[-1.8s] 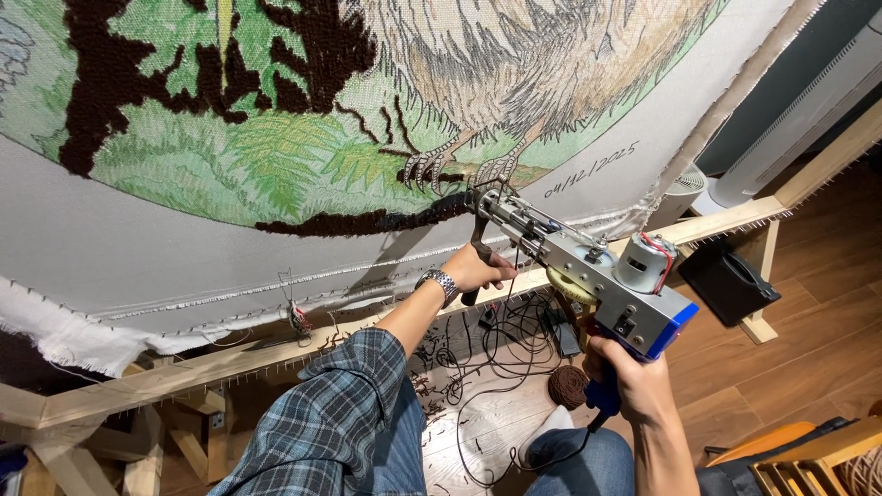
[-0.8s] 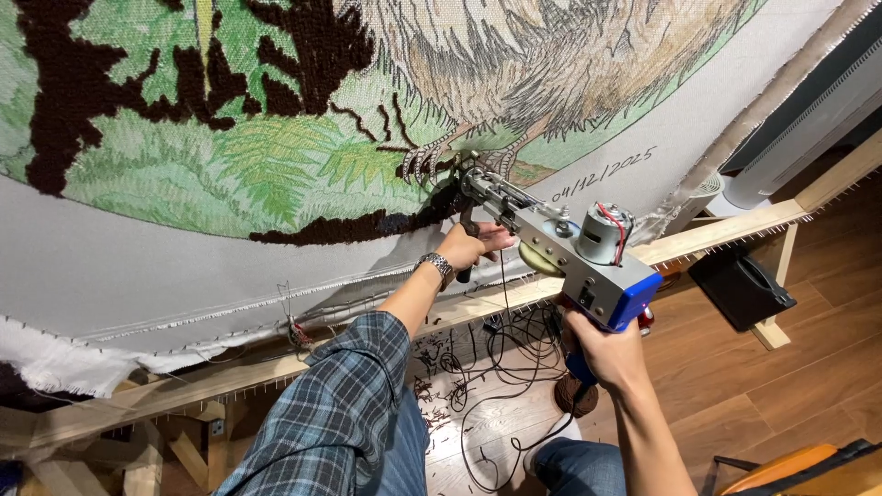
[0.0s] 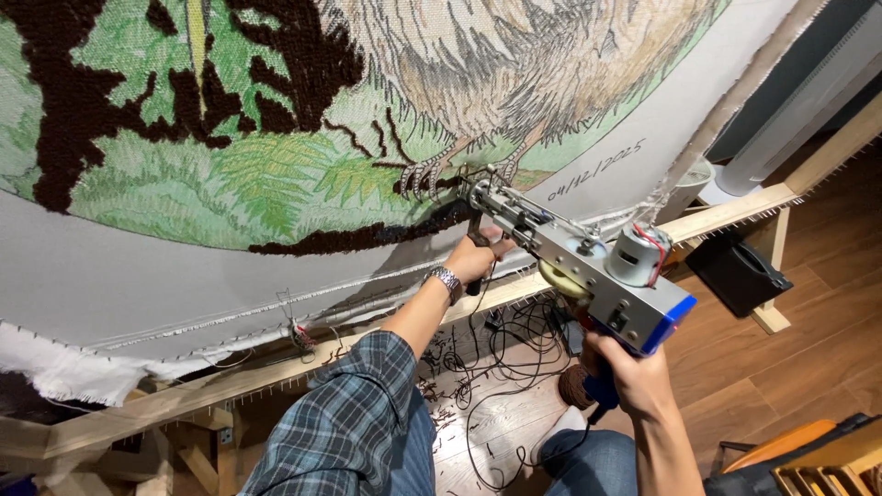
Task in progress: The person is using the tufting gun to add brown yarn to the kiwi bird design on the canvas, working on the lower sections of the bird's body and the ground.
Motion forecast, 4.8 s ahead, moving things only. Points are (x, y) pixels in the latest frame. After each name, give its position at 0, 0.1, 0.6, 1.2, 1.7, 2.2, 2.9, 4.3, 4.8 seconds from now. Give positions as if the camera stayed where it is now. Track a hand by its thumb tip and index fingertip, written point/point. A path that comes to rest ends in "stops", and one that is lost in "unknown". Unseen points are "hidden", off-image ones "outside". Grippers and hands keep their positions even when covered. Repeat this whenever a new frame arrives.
grey and blue tufting gun: (590, 273) (604, 278) (629, 292) (598, 277) (565, 250) (563, 244) (613, 289) (578, 255) (564, 252)
brown yarn strand: (492, 273) (503, 280) (515, 298) (492, 291) (489, 273) (495, 327) (505, 302) (497, 282) (503, 289)
left hand: (514, 240)/(501, 234) (522, 247)/(518, 263) (533, 272)/(541, 277) (509, 273)/(514, 278) (507, 245)/(494, 233) (503, 231)/(492, 222) (527, 254)/(521, 246) (513, 253)/(506, 240) (507, 236)/(496, 222)
right hand: (592, 339)/(596, 337) (606, 349)/(615, 349) (634, 366)/(623, 344) (601, 343)/(610, 350) (559, 310)/(566, 326) (556, 307)/(562, 321) (615, 360)/(623, 357) (570, 320)/(580, 332) (556, 319)/(565, 318)

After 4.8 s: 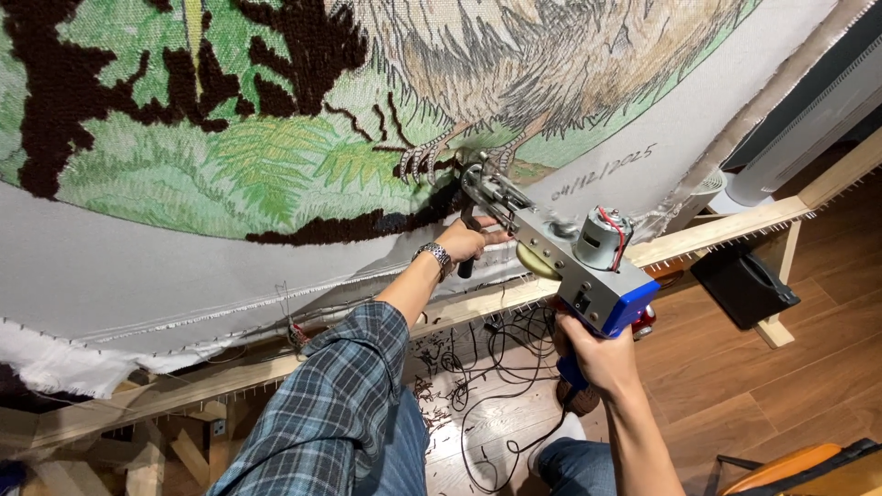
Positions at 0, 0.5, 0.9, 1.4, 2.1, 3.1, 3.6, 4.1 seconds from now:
grey and blue tufting gun: (568, 256) (596, 271) (628, 301) (641, 309) (639, 318) (521, 331) (386, 326) (434, 357)
brown yarn strand: (503, 292) (526, 279) (550, 298) (554, 301) (540, 320) (495, 396) (750, 354) (692, 337)
left hand: (510, 238)/(500, 223) (513, 249)/(519, 246) (548, 260)/(521, 258) (550, 260)/(553, 262) (541, 303)/(543, 296) (415, 327)/(420, 312) (323, 336)/(313, 339) (359, 369)/(356, 366)
right hand: (556, 326)/(566, 325) (590, 340)/(602, 342) (624, 376)/(623, 354) (639, 390)/(645, 384) (643, 401)/(635, 382) (549, 395)/(556, 407) (854, 281)/(824, 297) (766, 179)/(796, 176)

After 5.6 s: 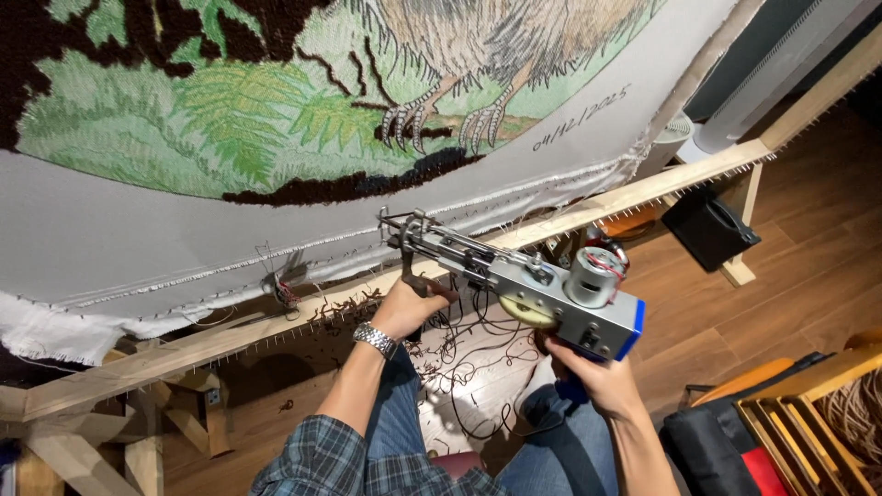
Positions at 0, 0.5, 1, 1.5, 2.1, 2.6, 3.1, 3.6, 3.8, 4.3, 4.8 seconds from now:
grey and blue tufting gun: (535, 289) (563, 273) (581, 241) (575, 235) (555, 214) (540, 205) (547, 203) (611, 239) (620, 241) (598, 237) (582, 226)
brown yarn strand: (482, 314) (471, 283) (487, 248) (480, 244) (469, 235) (461, 228) (470, 263) (496, 250) (502, 247) (489, 248) (484, 246)
left hand: (451, 300)/(455, 301) (476, 265)/(474, 249) (508, 224)/(488, 213) (506, 223)/(487, 210) (493, 206)/(474, 187) (479, 192)/(460, 172) (483, 181)/(469, 170) (514, 215)/(522, 212) (518, 220)/(522, 217) (501, 234)/(504, 235) (511, 230)/(496, 219)
right hand: (552, 348)/(560, 335) (571, 337)/(583, 323) (575, 308)/(586, 306) (572, 296)/(587, 291) (554, 279)/(579, 255) (540, 266)/(549, 260) (543, 263)/(559, 252) (601, 299)/(607, 308) (605, 302)/(615, 310) (590, 296)/(593, 295) (578, 289)/(592, 284)

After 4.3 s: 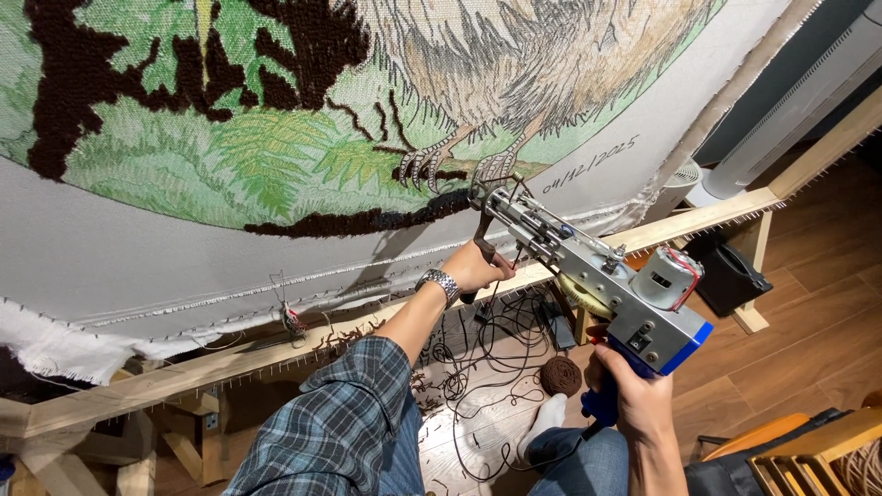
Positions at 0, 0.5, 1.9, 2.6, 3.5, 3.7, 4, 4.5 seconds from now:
grey and blue tufting gun: (606, 285) (591, 273) (566, 248) (622, 276) (591, 264) (577, 254) (554, 240) (562, 237)
brown yarn strand: (498, 289) (492, 287) (514, 261) (509, 283) (495, 282) (490, 278) (478, 264) (484, 311)
left hand: (510, 276)/(513, 277) (520, 273)/(505, 260) (505, 231)/(496, 219) (525, 265)/(529, 267) (515, 272)/(507, 271) (510, 259)/(500, 254) (502, 237)/(492, 221) (506, 228)/(497, 211)
right hand: (597, 346)/(601, 344) (586, 336)/(600, 332) (560, 303)/(571, 298) (615, 342)/(621, 335) (587, 326)/(597, 319) (574, 313)/(581, 321) (558, 294)/(562, 297) (556, 299)/(563, 292)

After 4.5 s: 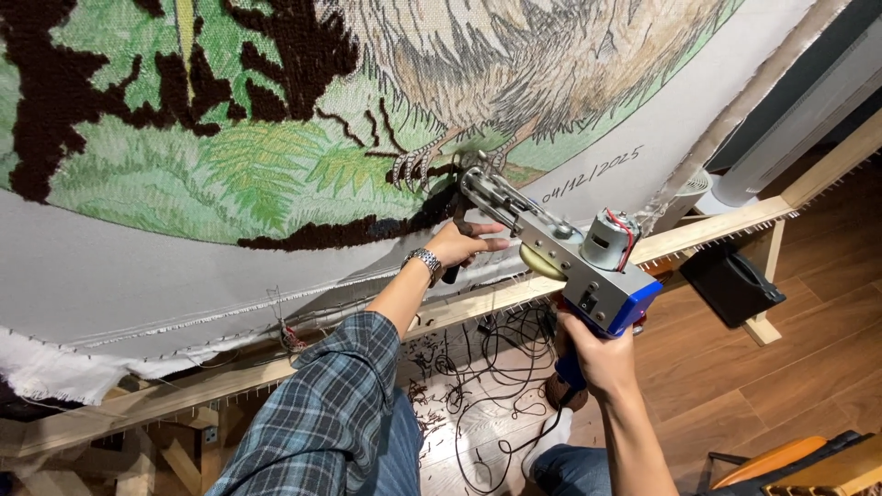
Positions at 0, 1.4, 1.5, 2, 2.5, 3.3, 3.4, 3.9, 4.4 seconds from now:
grey and blue tufting gun: (565, 255) (695, 344) (696, 341) (621, 303) (653, 315) (622, 305) (613, 300) (607, 290) (584, 267)
brown yarn strand: (485, 331) (556, 312) (556, 314) (520, 307) (538, 291) (513, 311) (509, 306) (502, 305) (492, 296)
left hand: (507, 245)/(498, 227) (577, 311)/(576, 284) (571, 313)/(571, 307) (542, 295)/(530, 277) (476, 190)/(481, 199) (533, 283)/(532, 279) (537, 281)/(533, 274) (534, 278)/(526, 266) (524, 260)/(515, 250)
right hand: (559, 321)/(567, 314) (691, 420)/(684, 396) (692, 419)/(678, 390) (621, 377)/(628, 373) (652, 391)/(650, 372) (622, 380)/(629, 371) (615, 377)/(623, 372) (608, 364)/(613, 360) (579, 339)/(592, 335)

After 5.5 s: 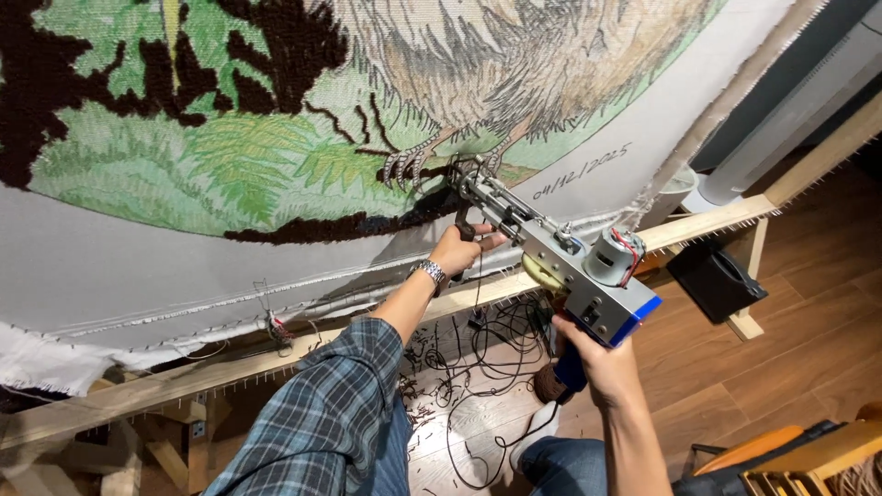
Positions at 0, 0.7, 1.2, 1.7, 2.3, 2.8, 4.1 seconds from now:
grey and blue tufting gun: (565, 262) (640, 312) (631, 317) (631, 322) (679, 372) (675, 371) (650, 360)
brown yarn strand: (480, 276) (539, 287) (522, 289) (507, 302) (535, 344) (529, 359) (516, 357)
left hand: (504, 241)/(492, 233) (455, 197)/(464, 210) (473, 235)/(475, 237) (529, 278)/(535, 276) (564, 334)/(569, 327) (543, 350)/(536, 351) (532, 349)/(534, 349)
right hand: (552, 325)/(561, 329) (628, 383)/(637, 383) (620, 391)/(626, 381) (622, 398)/(625, 387) (673, 448)/(670, 438) (670, 453)/(671, 441) (651, 447)/(658, 433)

